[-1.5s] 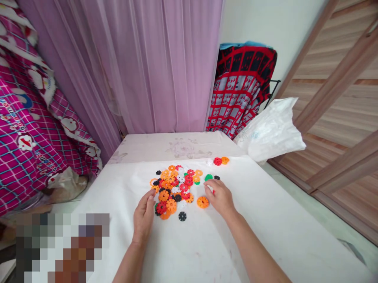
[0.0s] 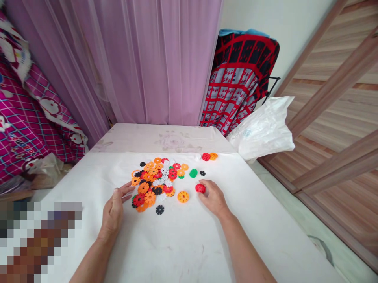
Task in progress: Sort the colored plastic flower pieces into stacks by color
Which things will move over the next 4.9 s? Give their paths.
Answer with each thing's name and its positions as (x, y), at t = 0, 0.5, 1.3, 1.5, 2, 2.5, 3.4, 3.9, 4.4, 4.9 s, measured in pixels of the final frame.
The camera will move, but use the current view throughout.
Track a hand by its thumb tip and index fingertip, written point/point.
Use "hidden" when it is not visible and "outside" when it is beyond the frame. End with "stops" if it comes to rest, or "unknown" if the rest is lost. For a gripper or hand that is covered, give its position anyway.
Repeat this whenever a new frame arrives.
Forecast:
red flower piece: (168, 189) (168, 189) (168, 189) (168, 188) (203, 184) (200, 187) hidden hidden hidden hidden
red flower piece: (139, 200) (139, 200) (139, 200) (139, 200) (139, 200) (139, 200) (139, 200) (139, 200) (156, 199) (181, 191)
left hand: (117, 189)/(134, 189) (120, 187)/(136, 188) (123, 187)/(137, 187) (123, 187)/(137, 187) (123, 187)/(137, 188) (122, 186)/(135, 186) (129, 188)/(136, 187) (142, 205)/(140, 194) (160, 206)/(155, 193) (161, 210)/(157, 188)
right hand: (202, 192)/(198, 183) (191, 186)/(186, 183) (171, 186)/(173, 182) (168, 191)/(170, 188) (203, 187)/(201, 182) (203, 191)/(199, 188) (198, 187)/(199, 181) (201, 187)/(199, 184) (183, 195)/(181, 198) (187, 191)/(187, 195)

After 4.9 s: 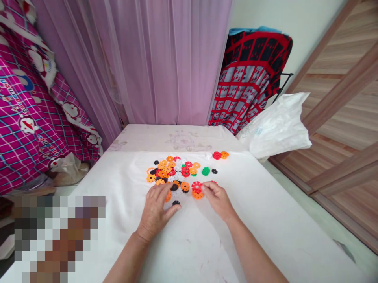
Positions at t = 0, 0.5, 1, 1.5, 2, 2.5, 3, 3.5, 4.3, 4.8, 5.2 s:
red flower piece: (197, 187) (214, 185) hidden hidden hidden hidden hidden hidden hidden hidden hidden
black flower piece: (176, 204) (176, 204) (176, 204) (176, 204) (176, 204) (177, 205) (221, 171) (215, 172) hidden hidden hidden
black flower piece: hidden (153, 197) (153, 197) (153, 197) (153, 197) (153, 197) (153, 197) (153, 197) (156, 189) (191, 177) (218, 171)
left hand: (178, 205)/(173, 184) (158, 190)/(155, 178) (157, 190)/(154, 178) (148, 186)/(144, 177) (151, 191)/(153, 183) (143, 193)/(150, 188) (154, 201)/(153, 192) (152, 200)/(151, 192) (154, 186)/(153, 191) (164, 190)/(164, 189) (159, 188)/(157, 182)
right hand: (203, 187)/(202, 192) (219, 182)/(220, 189) (212, 187)/(211, 176) (211, 189)/(206, 180) (212, 186)/(208, 184) (177, 206)/(176, 206) (222, 172)/(222, 172) (215, 174)/(213, 172) (200, 180)/(197, 181) (195, 178)/(194, 179) (221, 172)/(220, 171)

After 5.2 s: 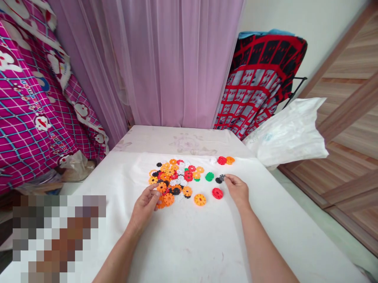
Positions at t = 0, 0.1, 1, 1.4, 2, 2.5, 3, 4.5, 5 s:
black flower piece: (176, 191) (176, 191) (176, 191) (176, 191) (177, 191) (204, 176) (220, 178) hidden hidden
orange flower piece: (187, 191) (187, 191) (187, 191) (187, 191) (187, 191) (187, 191) (187, 191) (200, 184) (201, 198)
left hand: (161, 191)/(159, 185) (161, 192)/(159, 186) (161, 193)/(159, 186) (155, 188)/(154, 184) (134, 184)/(152, 187) (136, 184)/(152, 187) (138, 184)/(152, 187) stops
right hand: (226, 178)/(225, 177) (222, 178)/(220, 177) (219, 180)/(216, 178) (224, 178)/(221, 178) (177, 194)/(176, 189) (203, 180)/(204, 175) (218, 179)/(219, 178) (200, 190)/(199, 181) (206, 206)/(198, 192)

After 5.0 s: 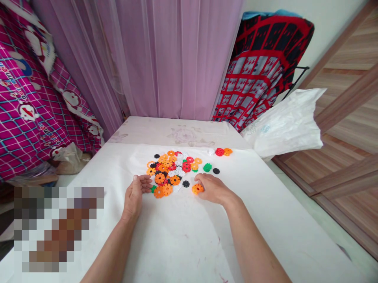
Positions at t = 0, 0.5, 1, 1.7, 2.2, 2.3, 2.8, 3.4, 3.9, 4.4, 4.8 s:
orange flower piece: (175, 180) (175, 180) (175, 180) (186, 173) (196, 188) (196, 189) (195, 188) hidden hidden hidden hidden
orange flower piece: (167, 189) (167, 189) (167, 189) (167, 189) (167, 189) (167, 189) (167, 189) (167, 189) (202, 179) (196, 187) (196, 188)
left hand: (137, 175)/(150, 178) (137, 174)/(150, 178) (139, 174)/(151, 178) (140, 174)/(151, 178) (140, 174)/(151, 178) (140, 174)/(151, 178) (141, 175)/(151, 178) (140, 174)/(151, 178) (140, 174)/(150, 178) (138, 174)/(149, 178) (152, 182)/(151, 175)
right hand: (203, 195)/(195, 183) (195, 192)/(193, 186) (182, 183)/(184, 182) (189, 174)/(186, 177) (198, 185)/(198, 185) (198, 185)/(198, 185) (197, 194)/(192, 187) (165, 193)/(167, 188) (199, 184)/(197, 173) (198, 192)/(193, 181) (199, 195)/(195, 183)

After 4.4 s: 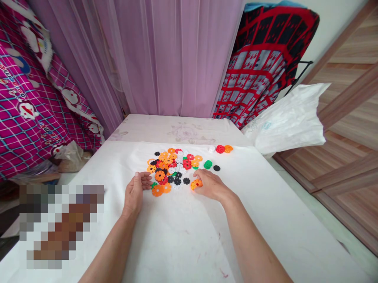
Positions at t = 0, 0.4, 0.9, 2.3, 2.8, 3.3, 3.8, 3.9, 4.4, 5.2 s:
orange flower piece: (160, 175) (160, 175) (160, 175) (160, 175) (160, 175) (160, 177) (160, 178) (166, 174) (198, 179) (197, 184)
left hand: (139, 171)/(149, 174) (152, 178)/(151, 172) (162, 179)/(158, 171) (197, 187)/(193, 179) (151, 183)/(151, 177) (147, 187)/(155, 181) stops
right hand: (199, 189)/(193, 178) (200, 192)/(195, 179) (201, 184)/(201, 177) (226, 168)/(223, 167) (215, 169)/(211, 170) (162, 181)/(153, 182) (160, 183)/(154, 171) (167, 178)/(162, 163) (198, 184)/(194, 167) (201, 191)/(191, 181)

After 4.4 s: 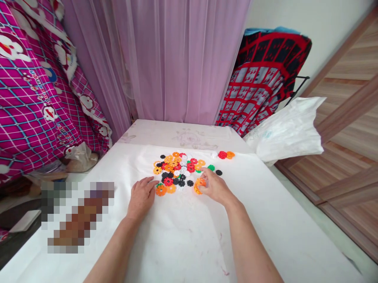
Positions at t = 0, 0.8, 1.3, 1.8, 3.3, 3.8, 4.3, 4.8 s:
orange flower piece: (161, 190) (161, 190) (161, 190) (161, 190) (170, 192) (202, 184) (200, 186) hidden
left hand: (153, 187)/(159, 182) (152, 186)/(159, 182) (154, 189)/(160, 185) (155, 189)/(160, 185) stops
right hand: (202, 187)/(198, 170) (204, 193)/(194, 184) (173, 192)/(173, 190) (178, 191)/(178, 181) (170, 196)/(171, 189) (204, 185)/(204, 176) (200, 195)/(198, 177) (198, 193)/(196, 185)

